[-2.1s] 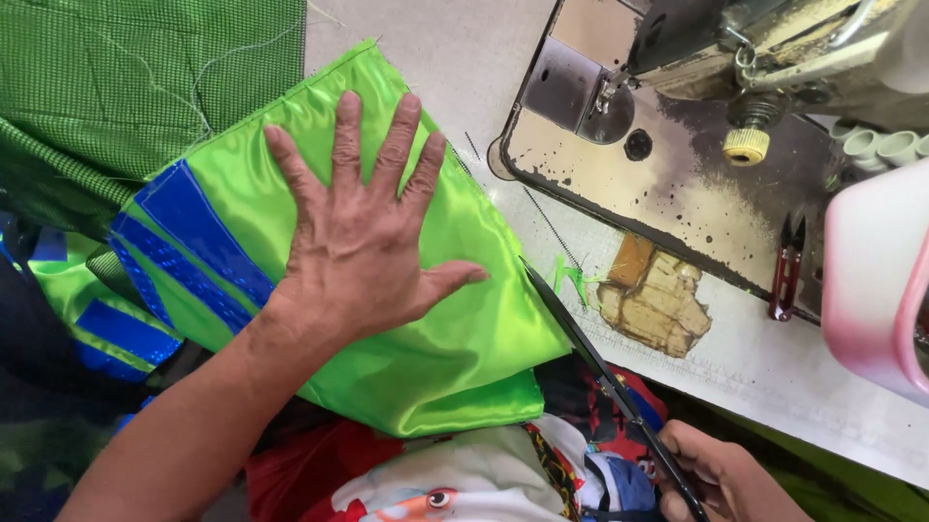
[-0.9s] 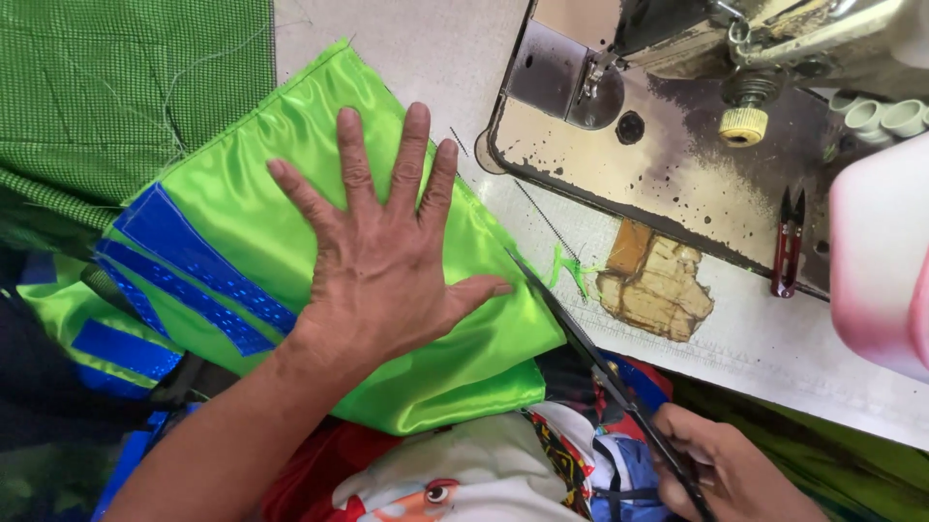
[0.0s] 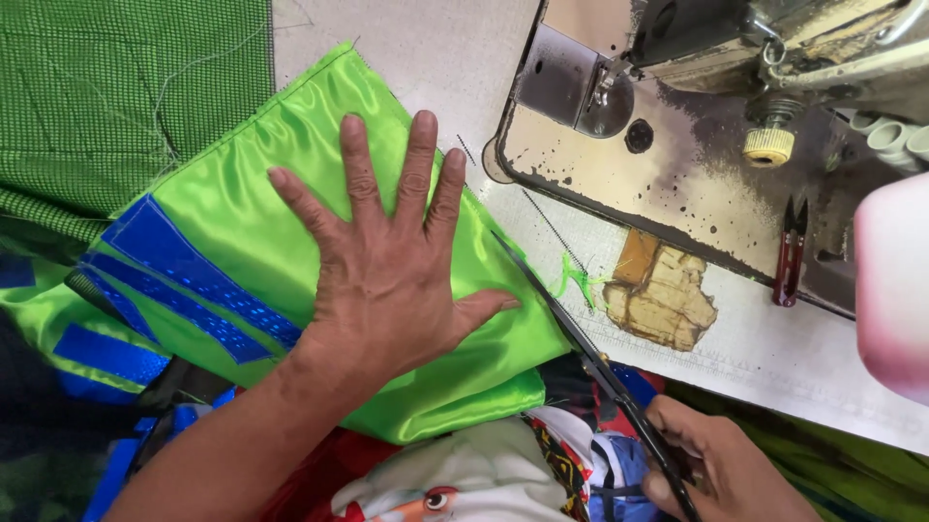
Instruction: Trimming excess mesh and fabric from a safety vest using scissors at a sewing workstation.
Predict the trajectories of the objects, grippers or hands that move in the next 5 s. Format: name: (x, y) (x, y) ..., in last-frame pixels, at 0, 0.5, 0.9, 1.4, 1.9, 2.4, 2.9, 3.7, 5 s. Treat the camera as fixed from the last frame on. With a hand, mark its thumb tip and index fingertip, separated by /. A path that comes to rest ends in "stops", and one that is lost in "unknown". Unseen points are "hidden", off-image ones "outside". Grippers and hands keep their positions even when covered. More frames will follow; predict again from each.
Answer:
green safety vest with blue reflective strips: (319, 249) (313, 256) (312, 257) (318, 267) (316, 289) (311, 278) (308, 271) (298, 266) (266, 293)
large black tailor scissors: (604, 370) (609, 371) (596, 357) (591, 361) (590, 388) (586, 379) (577, 374) (565, 353) (563, 395)
left hand: (523, 301)/(460, 149) (522, 303)/(459, 151) (523, 303)/(456, 152) (525, 316)/(463, 163) (452, 249)/(395, 121) (464, 270)/(402, 118) (465, 268)/(402, 120) (462, 270)/(398, 122) (459, 294)/(440, 214)
right hand: (635, 469)/(641, 469) (639, 467)/(654, 467) (619, 443)/(630, 440) (613, 452)/(643, 466) (614, 485)/(619, 491) (611, 468)/(608, 473) (597, 463)/(590, 459) (585, 445)/(589, 446) (560, 497)/(583, 493)

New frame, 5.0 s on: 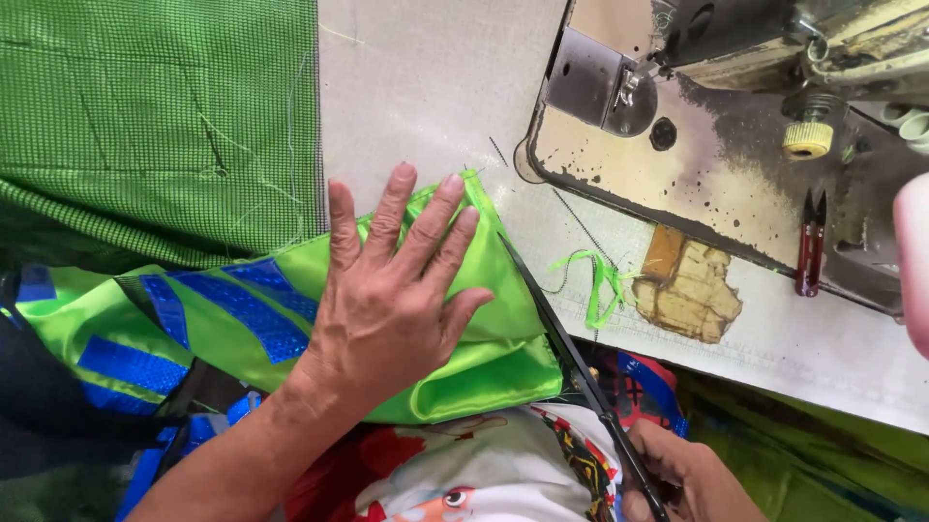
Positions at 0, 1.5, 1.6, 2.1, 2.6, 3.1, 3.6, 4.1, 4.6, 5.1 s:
green safety vest with blue reflective strips: (312, 297) (300, 279) (302, 276) (296, 276) (296, 274) (299, 272) (286, 269) (282, 274) (275, 286) (266, 288)
large black tailor scissors: (592, 389) (585, 371) (586, 370) (586, 351) (605, 347) (612, 330) (640, 313) (667, 298) (689, 286) (674, 278)
left hand: (496, 292)/(475, 215) (494, 291)/(475, 214) (495, 290)/(477, 214) (494, 291)/(477, 216) (494, 292)/(477, 216) (489, 297)/(479, 218) (472, 311)/(482, 236) (459, 316)/(482, 243) (461, 319)/(477, 252) (454, 309)/(476, 255)
right hand: (596, 488)/(617, 483) (600, 471)/(623, 479) (602, 472)/(622, 476) (614, 451)/(628, 457) (636, 438)/(650, 439) (646, 415)/(661, 425) (681, 388)/(702, 388) (716, 356)/(730, 348) (767, 347)/(778, 335) (732, 336)/(755, 325)

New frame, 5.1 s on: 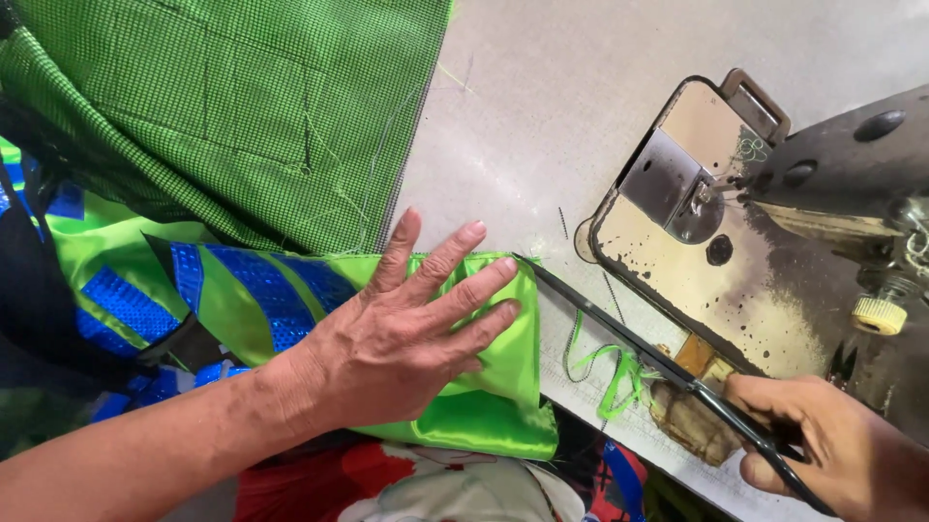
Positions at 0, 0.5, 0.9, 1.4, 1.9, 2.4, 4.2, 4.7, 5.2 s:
green safety vest with blue reflective strips: (305, 283) (310, 283) (311, 284) (309, 286) (307, 283) (327, 304) (347, 404) (342, 400) (388, 216)
large black tailor scissors: (690, 384) (694, 360) (696, 347) (694, 347) (683, 350) (771, 416) outside stops
left hand: (475, 355)/(513, 311) (472, 359)/(514, 311) (472, 354)/(515, 311) (473, 352)/(513, 310) (469, 355)/(509, 310) (589, 359)/(591, 255) (291, 397)/(294, 379) outside (609, 5)/outside
right hand: (737, 463)/(759, 456) (728, 458)/(776, 436) (726, 442)/(757, 418) (733, 437)/(774, 421) (734, 441)/(773, 431) (770, 513)/(783, 519) unknown

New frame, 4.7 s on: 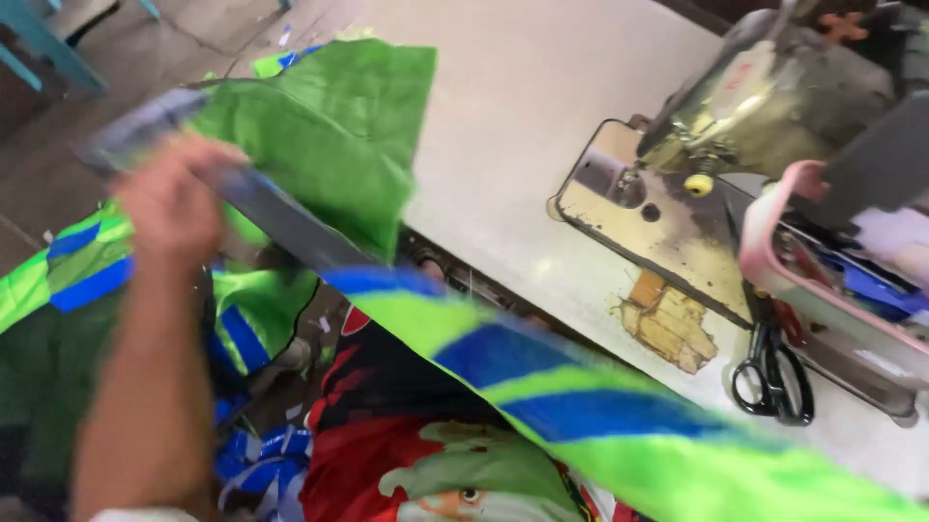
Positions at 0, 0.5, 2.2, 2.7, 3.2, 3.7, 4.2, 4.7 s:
green safety vest with blue reflective strips: (406, 312) (435, 199) (439, 201) (442, 207) (457, 199) (444, 202) (438, 202) (457, 195)
large black tailor scissors: (764, 334) (764, 334) (764, 334) (764, 334) (760, 361) (693, 405) (698, 398) (703, 398)
left hand: (212, 155)/(234, 161) (545, 88)/(592, 60) unknown

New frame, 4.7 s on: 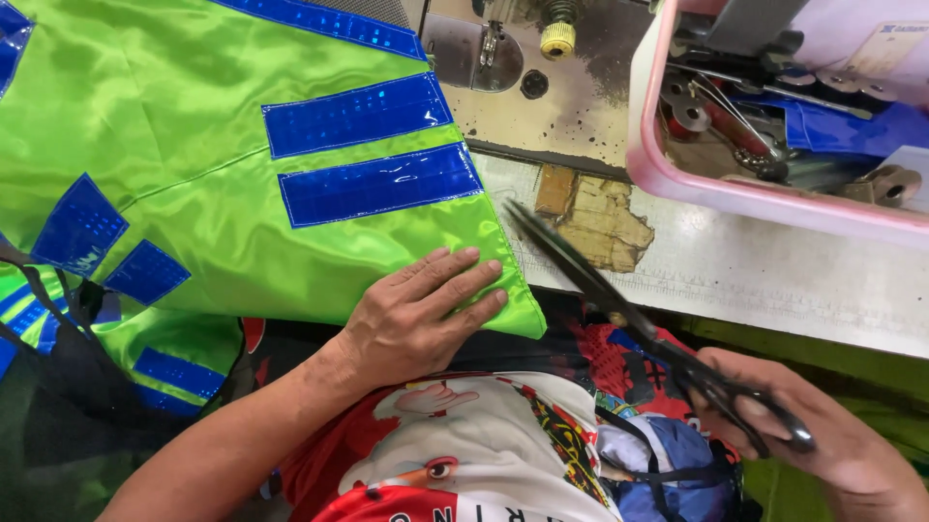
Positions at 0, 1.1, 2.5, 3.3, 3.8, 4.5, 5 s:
green safety vest with blue reflective strips: (247, 174) (277, 184) (250, 160) (230, 185) (229, 160) (235, 139) (216, 173)
large black tailor scissors: (646, 331) (600, 382) (557, 338) (587, 350) (550, 311) (537, 307) (556, 358)
left hand: (482, 310)/(505, 296) (485, 310)/(510, 294) (483, 328)/(505, 315) (389, 185)/(373, 87) (390, 190)/(372, 87) (391, 187)/(383, 93) (397, 229)/(385, 143)
right hand: (737, 397)/(697, 411) (639, 453)/(632, 477) (585, 395)/(587, 422) (635, 404)/(625, 437) (587, 383)/(584, 392) (563, 388)/(582, 401) (588, 443)/(596, 453)

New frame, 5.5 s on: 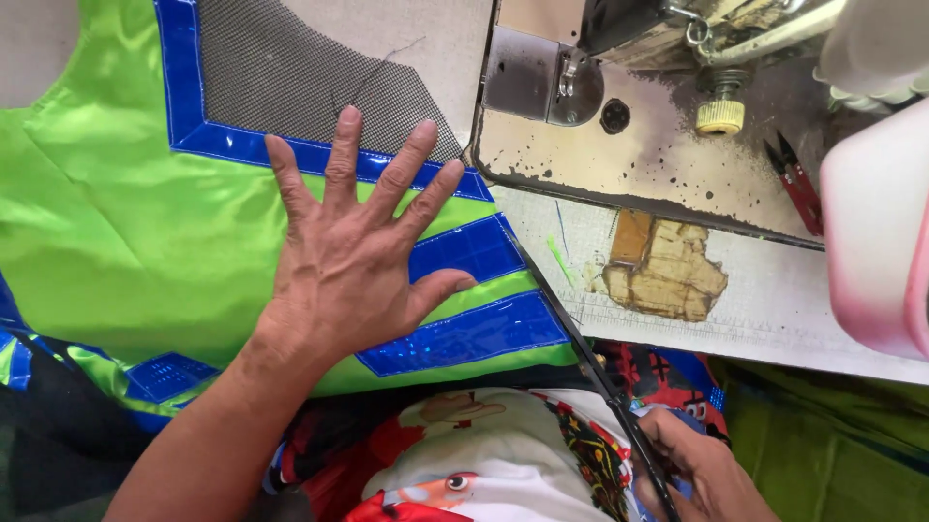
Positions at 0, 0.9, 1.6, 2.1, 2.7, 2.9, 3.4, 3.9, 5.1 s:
green safety vest with blue reflective strips: (261, 232) (256, 222) (243, 219) (247, 217) (234, 258) (221, 250) (208, 244) stops
large black tailor scissors: (598, 377) (603, 373) (587, 350) (583, 348) (593, 393) (590, 381) (601, 383) (575, 366) (557, 338)
left hand: (478, 287)/(463, 161) (477, 283)/(461, 159) (472, 288)/(458, 162) (472, 287)/(458, 161) (461, 296)/(443, 178) (441, 258)/(400, 124) (440, 263)/(422, 141) stops
right hand: (637, 439)/(642, 468) (642, 474)/(658, 477) (610, 432)/(620, 441) (601, 427)/(621, 446) (611, 484)/(638, 490) (616, 473)/(639, 481) (626, 463)/(640, 476) (595, 454)/(615, 464) (570, 423)/(578, 438)

